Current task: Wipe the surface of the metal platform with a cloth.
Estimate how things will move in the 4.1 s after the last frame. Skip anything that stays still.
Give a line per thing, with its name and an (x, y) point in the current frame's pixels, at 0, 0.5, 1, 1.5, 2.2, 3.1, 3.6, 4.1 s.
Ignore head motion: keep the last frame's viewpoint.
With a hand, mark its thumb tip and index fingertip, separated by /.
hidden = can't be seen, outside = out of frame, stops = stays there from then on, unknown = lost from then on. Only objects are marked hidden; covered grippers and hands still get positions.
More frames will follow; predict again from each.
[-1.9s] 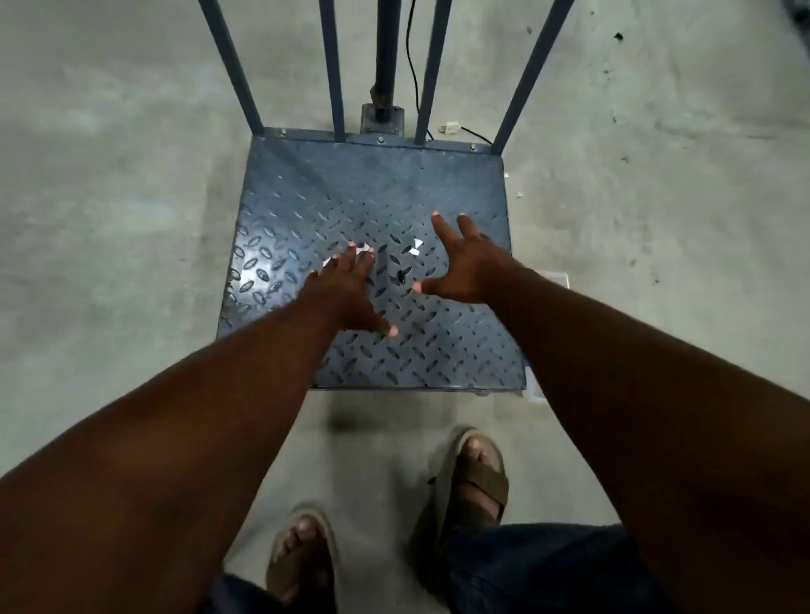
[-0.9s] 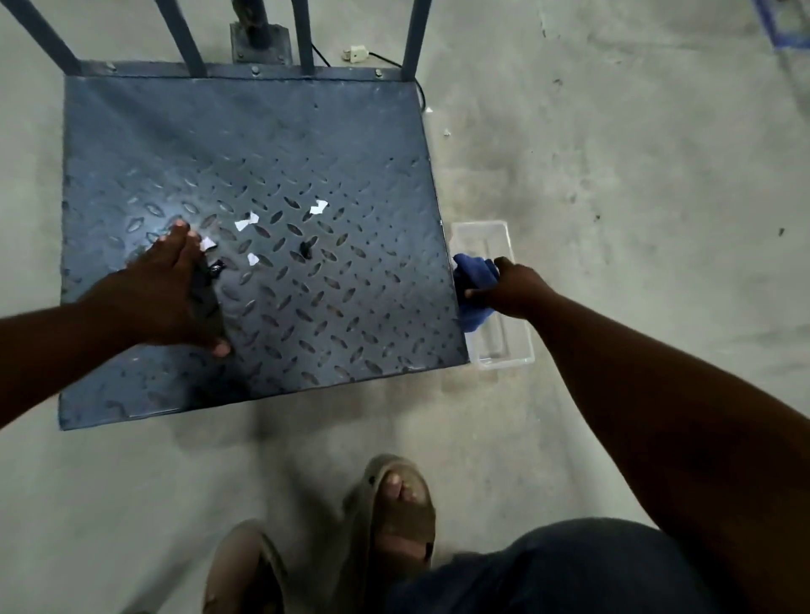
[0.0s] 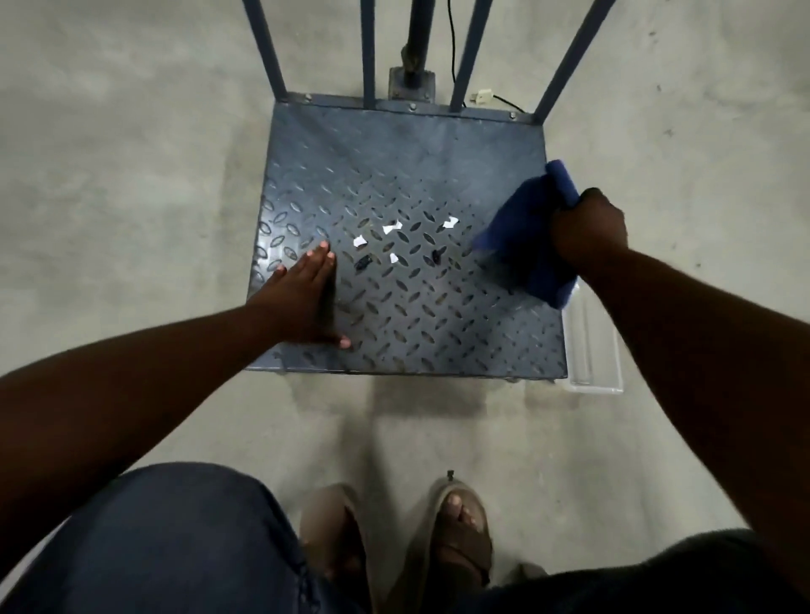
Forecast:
blue cloth: (532, 238) (448, 271) (447, 272) (429, 284) (357, 278) (458, 223) (467, 216) (536, 189)
white paper scrap: (392, 227) (392, 227) (392, 227) (392, 227) (344, 210) (290, 175) stops
small black scrap: (363, 262) (363, 262) (363, 262) (363, 262) (317, 275) (279, 281) stops
left hand: (357, 348)/(330, 248) (331, 330)/(306, 271) (332, 331)/(307, 271) (330, 331)/(303, 270) (311, 314)/(266, 266) stops
right hand: (566, 213)/(578, 212) (473, 278)/(472, 276) (426, 277)/(428, 270) (436, 258)/(441, 259) (335, 281)/(339, 281) (430, 254)/(428, 223) (452, 231)/(442, 197) (506, 184)/(512, 189)

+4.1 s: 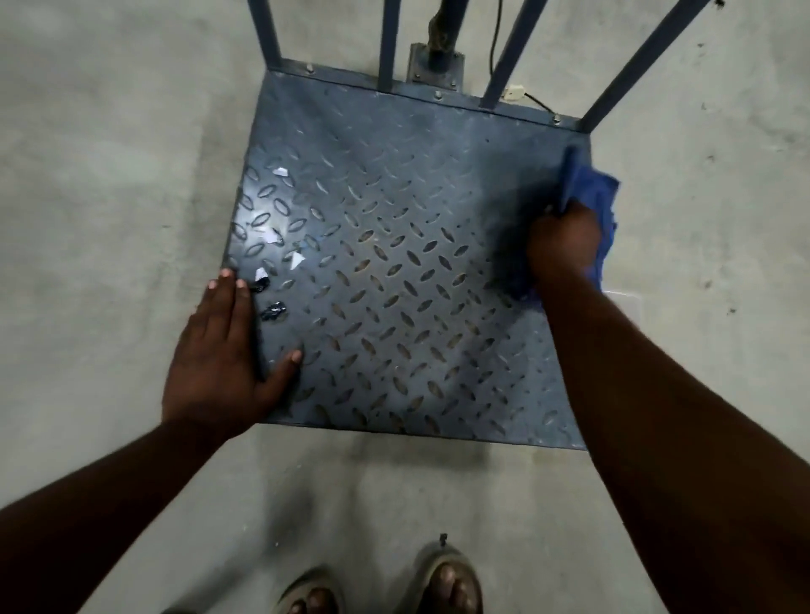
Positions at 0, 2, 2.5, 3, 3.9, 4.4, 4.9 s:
blue cloth: (585, 215) (257, 246) (329, 234) (292, 215) (331, 205) (365, 182) (367, 158)
white paper scrap: (280, 171) (280, 171) (280, 171) (280, 171) (280, 171) (377, 98) (266, 146)
small black scrap: (273, 310) hidden (304, 247) (273, 224) (217, 298) stops
left hand: (293, 348)/(234, 281) (242, 320)/(214, 301) (240, 319)/(195, 292) (243, 319)/(197, 293) (273, 338)/(254, 279) (279, 332)/(254, 276) (278, 333)/(253, 277)
right hand: (549, 206)/(551, 211) (275, 248)/(269, 261) (351, 215)/(363, 227) (323, 196)/(315, 208) (307, 254)/(314, 248) (346, 206)/(355, 182) (365, 154)/(365, 143)

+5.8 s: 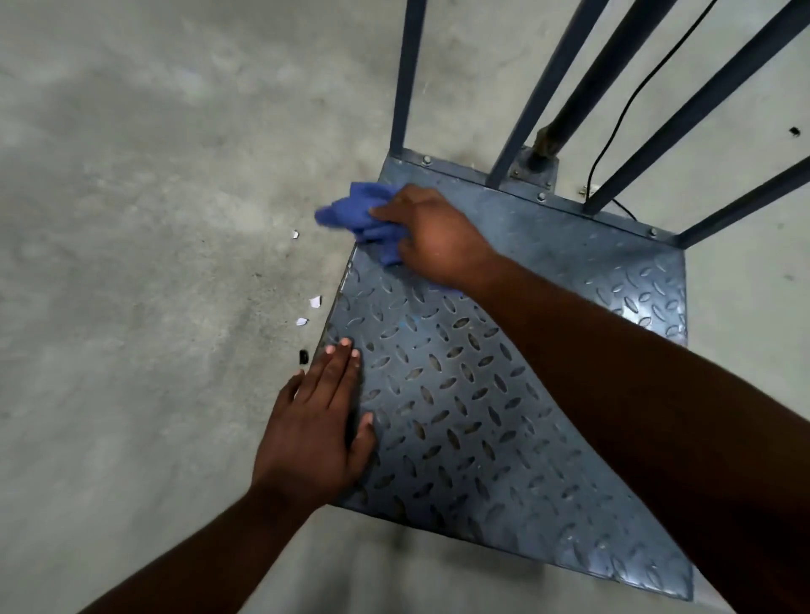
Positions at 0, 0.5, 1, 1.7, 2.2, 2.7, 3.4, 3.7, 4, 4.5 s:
blue cloth: (373, 222) (400, 226) (460, 307) (492, 325) (480, 331) (333, 428) (318, 422) (521, 373) (403, 428) (439, 432)
left hand: (365, 410)/(349, 350) (352, 392)/(321, 335) (357, 400)/(334, 344) (309, 367)/(312, 382) (305, 359)/(321, 404) (293, 357)/(306, 380) (285, 338)/(311, 377) (370, 400)/(346, 338) (360, 398)/(354, 342) (363, 394)/(357, 339)
right hand: (393, 244)/(376, 211) (415, 236)/(415, 213) (447, 314)/(455, 290) (484, 350)/(492, 315) (474, 357)/(483, 321) (335, 470)/(320, 419) (306, 487)/(297, 437) (508, 399)/(524, 363) (395, 470)/(401, 417) (458, 399)/(477, 389)

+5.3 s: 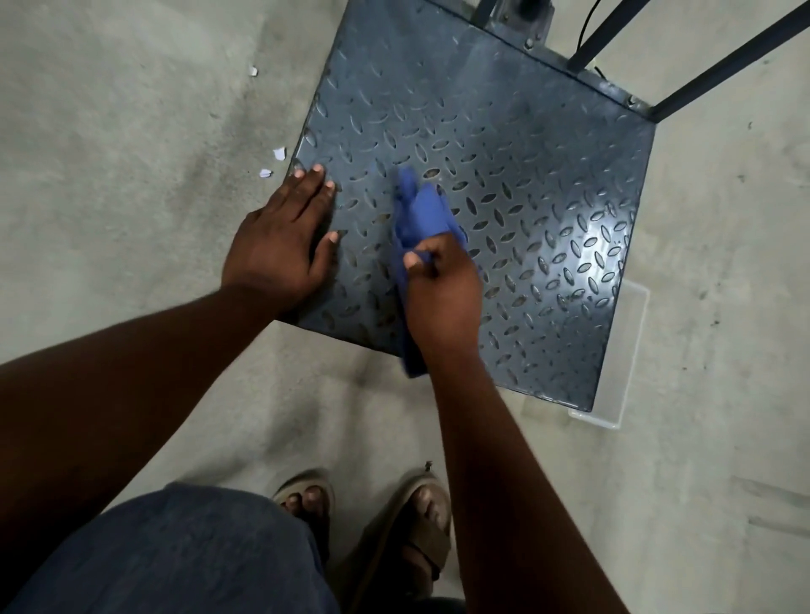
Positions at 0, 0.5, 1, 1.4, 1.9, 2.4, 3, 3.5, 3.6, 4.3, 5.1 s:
blue cloth: (423, 247) (429, 255) (422, 236) (437, 261) (569, 303) (508, 285) (562, 325) (601, 209) (602, 210) (606, 215) (614, 109)
left hand: (332, 229)/(325, 177) (332, 235)/(325, 180) (329, 229)/(326, 177) (325, 223)/(326, 177) (323, 219)/(330, 176) (342, 237)/(329, 176) (361, 271)/(355, 195) (361, 271)/(354, 196) (361, 271)/(355, 196) (358, 267)/(355, 201) (354, 267)/(353, 201)
right hand: (415, 258)/(415, 264) (535, 232)/(538, 229) (410, 262)/(426, 218) (420, 277)/(457, 244) (559, 307)/(599, 296) (489, 288)/(532, 271) (543, 322)/(587, 320) (618, 211)/(626, 230) (626, 208)/(624, 234) (627, 214)/(621, 243) (564, 92)/(612, 92)

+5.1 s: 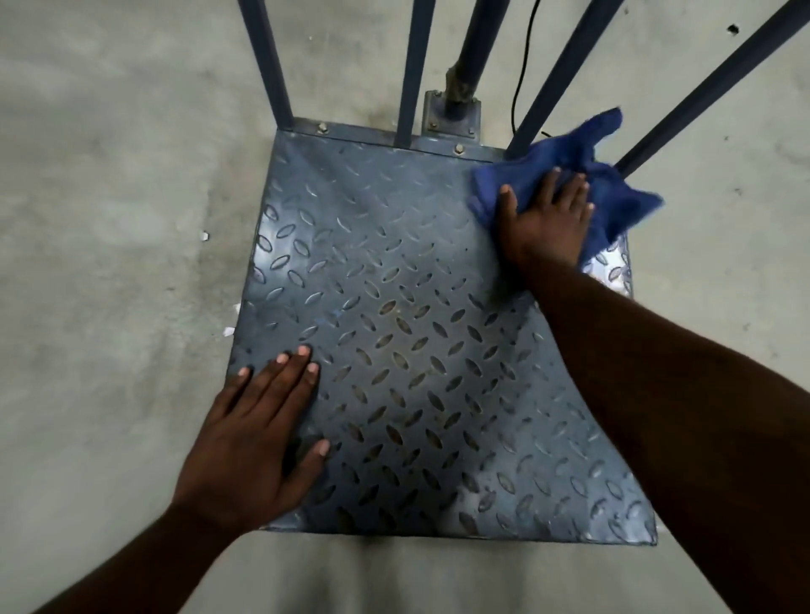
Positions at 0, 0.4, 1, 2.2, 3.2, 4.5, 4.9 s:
blue cloth: (567, 190) (343, 226) (255, 267) (253, 253) (297, 391) (312, 430) (323, 437)
left hand: (321, 438)/(307, 363) (321, 438)/(306, 361) (319, 435)/(297, 359) (288, 407)/(260, 353) (216, 376)/(245, 392) (249, 384)/(228, 332) (253, 382)/(225, 331)
right hand: (507, 188)/(560, 171) (324, 265)/(329, 209) (264, 313)/(242, 257) (224, 296)/(253, 295) (271, 439)/(288, 374) (311, 450)/(344, 378) (365, 424)/(364, 377)

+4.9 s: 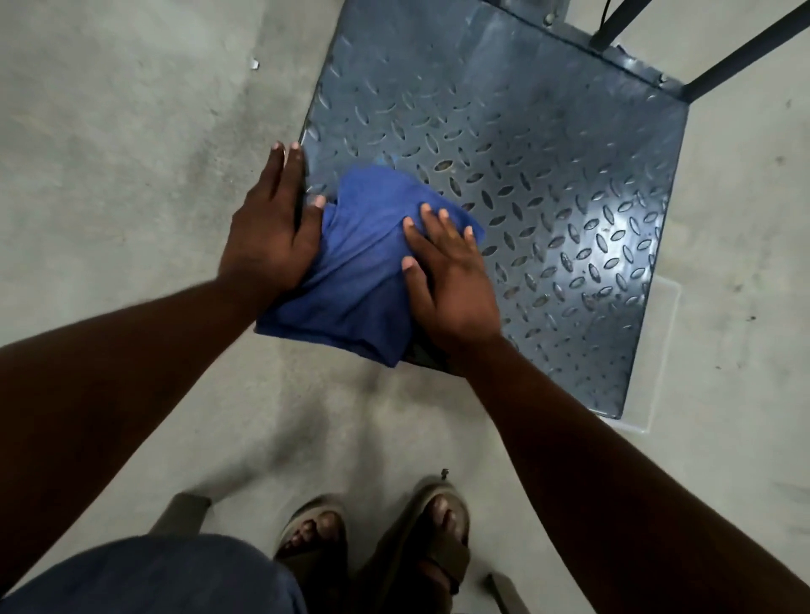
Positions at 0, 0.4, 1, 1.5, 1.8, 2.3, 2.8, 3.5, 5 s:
blue cloth: (367, 266) (411, 242) (445, 114) (428, 92) (387, 68) (482, 36) (461, 49) (552, 155) (422, 193)
left hand: (315, 194)/(289, 144) (318, 195)/(289, 145) (348, 225)/(322, 156) (350, 237)/(326, 161) (351, 232)/(324, 161) (350, 229)/(327, 158) (352, 228)/(326, 157) (349, 228)/(327, 159) (336, 221)/(321, 155)
right hand: (410, 260)/(413, 222) (393, 251)/(410, 204) (408, 117)/(440, 75) (405, 105)/(427, 57) (361, 84)/(368, 26) (456, 40)/(483, 4) (440, 50)/(461, 36) (528, 155)/(559, 128) (389, 215)/(415, 171)

